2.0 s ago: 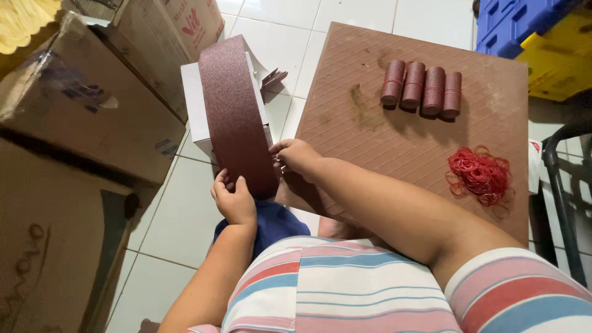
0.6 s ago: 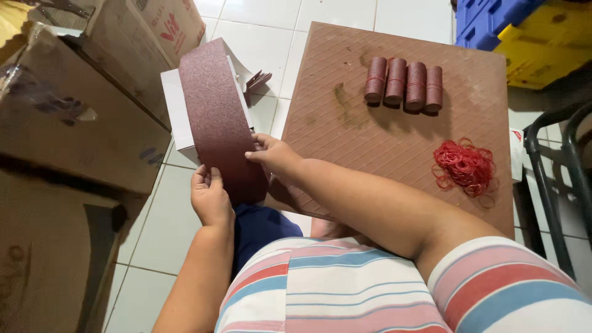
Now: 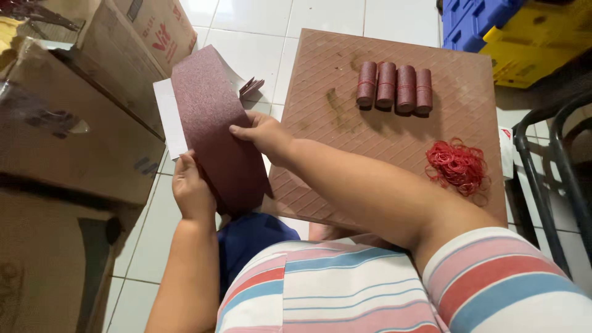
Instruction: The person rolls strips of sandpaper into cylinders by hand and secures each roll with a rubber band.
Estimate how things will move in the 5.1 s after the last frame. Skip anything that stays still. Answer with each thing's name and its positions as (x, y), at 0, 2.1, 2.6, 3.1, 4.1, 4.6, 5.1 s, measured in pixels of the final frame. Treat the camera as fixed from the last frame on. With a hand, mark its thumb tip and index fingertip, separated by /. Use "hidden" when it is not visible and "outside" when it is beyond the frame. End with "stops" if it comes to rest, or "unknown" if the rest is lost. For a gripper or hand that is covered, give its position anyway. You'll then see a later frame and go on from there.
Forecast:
long maroon sandpaper strip with white backing: (213, 116) (405, 43) (357, 72) (359, 114) (386, 142) (373, 133) (353, 106)
left hand: (182, 151)/(204, 145) (281, 167)/(247, 124) (370, 190)/(368, 174) (305, 221)/(308, 222) (351, 213)/(352, 185) (299, 211)/(306, 206) (291, 214)/(292, 209)
right hand: (224, 127)/(225, 121) (463, 62)/(457, 66) unknown

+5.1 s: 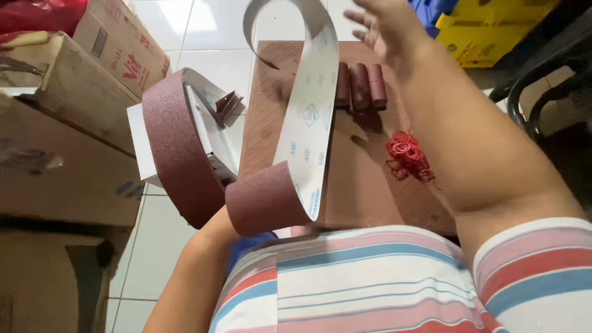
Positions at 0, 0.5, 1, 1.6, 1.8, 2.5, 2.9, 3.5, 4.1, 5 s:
long maroon sandpaper strip with white backing: (313, 102) (308, 115) (309, 137) (300, 144) (301, 141) (299, 135) (297, 132) (297, 134) (296, 134) (283, 135)
left hand: (266, 214)/(268, 209) (289, 208)/(288, 198) (306, 204)/(293, 179) (315, 216)/(319, 210) (319, 215)/(320, 212) (320, 208)/(323, 201) (325, 196)/(323, 187) (339, 198)/(327, 189) (312, 188)/(313, 179) (311, 192)/(308, 188)
right hand: (346, 12)/outside (308, 206)/(301, 171) (329, 220)/(322, 208) (327, 221)/(327, 212) (336, 217)/(336, 212) (344, 202)/(339, 194) (345, 189)/(336, 179) (341, 189)/(341, 179) (332, 190)/(331, 180) (329, 193)/(324, 180)

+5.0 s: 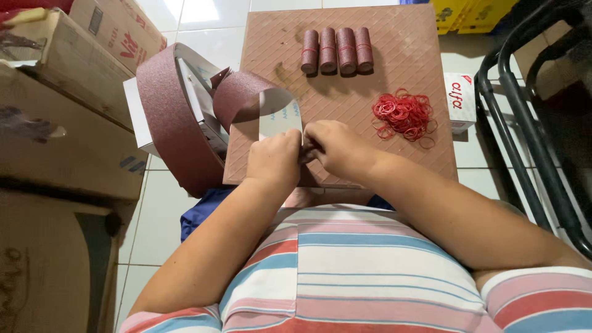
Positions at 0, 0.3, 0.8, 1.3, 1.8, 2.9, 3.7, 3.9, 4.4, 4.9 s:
left hand: (295, 153)/(292, 150) (299, 153)/(290, 151) (287, 154)/(288, 143) (286, 154)/(283, 154) (294, 160)/(287, 158) (285, 158)/(285, 156) (293, 161)/(289, 156) (289, 159)/(288, 156) (290, 159)/(286, 154) (298, 166)/(299, 153)
right hand: (313, 154)/(307, 142) (308, 154)/(310, 142) (309, 150)/(313, 138) (308, 149)/(305, 140) (305, 152)/(306, 149) (304, 152)/(304, 147) (307, 157)/(311, 153) (308, 158)/(308, 152) (311, 155)/(307, 147) (312, 160)/(319, 153)

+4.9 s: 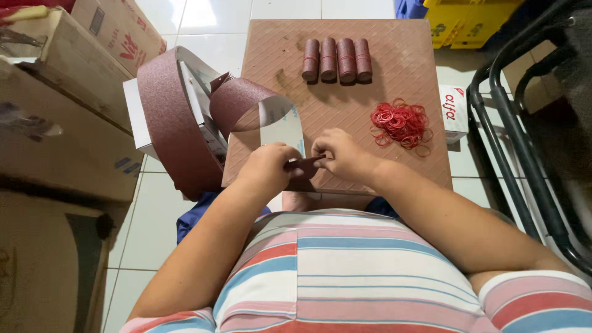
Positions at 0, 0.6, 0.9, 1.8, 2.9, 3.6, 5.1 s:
long maroon sandpaper strip with white backing: (260, 104) (259, 101) (260, 101) (258, 100) (257, 103) (255, 101) (259, 10)
left hand: (299, 171)/(300, 158) (288, 159)/(293, 151) (289, 156)/(292, 154) (289, 153)/(285, 151) (292, 150)/(282, 149) (263, 142)/(266, 133) (316, 49)/(308, 39)
right hand: (312, 166)/(320, 159) (313, 162)/(315, 149) (312, 158)/(318, 153) (309, 158)/(312, 153) (314, 135)/(315, 123) (304, 152)/(301, 148) (336, 189)/(331, 181)

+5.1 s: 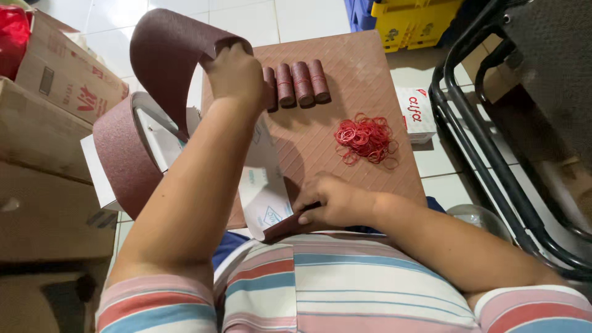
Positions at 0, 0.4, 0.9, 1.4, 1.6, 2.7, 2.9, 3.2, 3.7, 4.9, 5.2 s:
long maroon sandpaper strip with white backing: (190, 60) (209, 63) (223, 115) (205, 145) (209, 141) (214, 146) stops
left hand: (261, 83)/(252, 74) (263, 99)/(254, 94) (255, 139)/(251, 138) (248, 176)/(263, 173) (282, 208)/(286, 194) (271, 201)/(275, 206) (274, 197)/(278, 203) (278, 196)/(280, 201) (274, 187)/(279, 195) (274, 200)/(273, 197) (278, 203)/(277, 194)
right hand: (299, 224)/(293, 216) (299, 220)/(292, 213) (293, 204)/(289, 195) (287, 185)/(288, 177) (290, 202)/(289, 196) (292, 186)/(295, 164) (291, 180)/(296, 166) (292, 175)/(295, 168) (278, 191)/(280, 170) (284, 196)/(291, 196) (281, 201)/(282, 192)

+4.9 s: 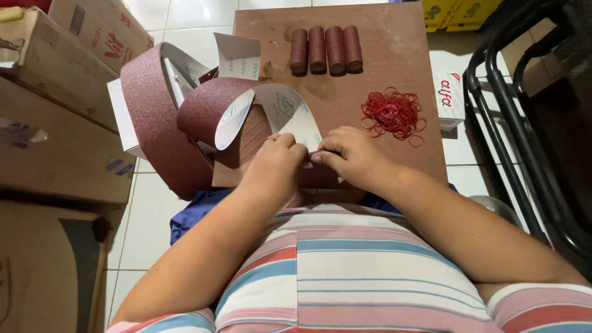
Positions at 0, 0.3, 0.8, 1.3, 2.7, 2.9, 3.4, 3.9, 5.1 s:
long maroon sandpaper strip with white backing: (248, 96) (246, 95) (246, 94) (249, 89) (250, 85) (251, 86) (246, 82) (248, 84) (262, 95)
left hand: (300, 159)/(300, 156) (304, 163)/(302, 156) (304, 162)/(303, 147) (297, 136)/(303, 135) (315, 149)/(303, 144) (311, 144)/(298, 142) (313, 147)/(300, 142) (308, 152)/(298, 149) (296, 160)/(302, 161)
right hand: (313, 154)/(319, 156) (310, 159)/(311, 150) (319, 153)/(318, 142) (325, 137)/(323, 130) (340, 123)/(333, 112) (353, 120)/(342, 114) (344, 132)/(340, 126) (315, 158)/(312, 136) (316, 166)/(318, 158)

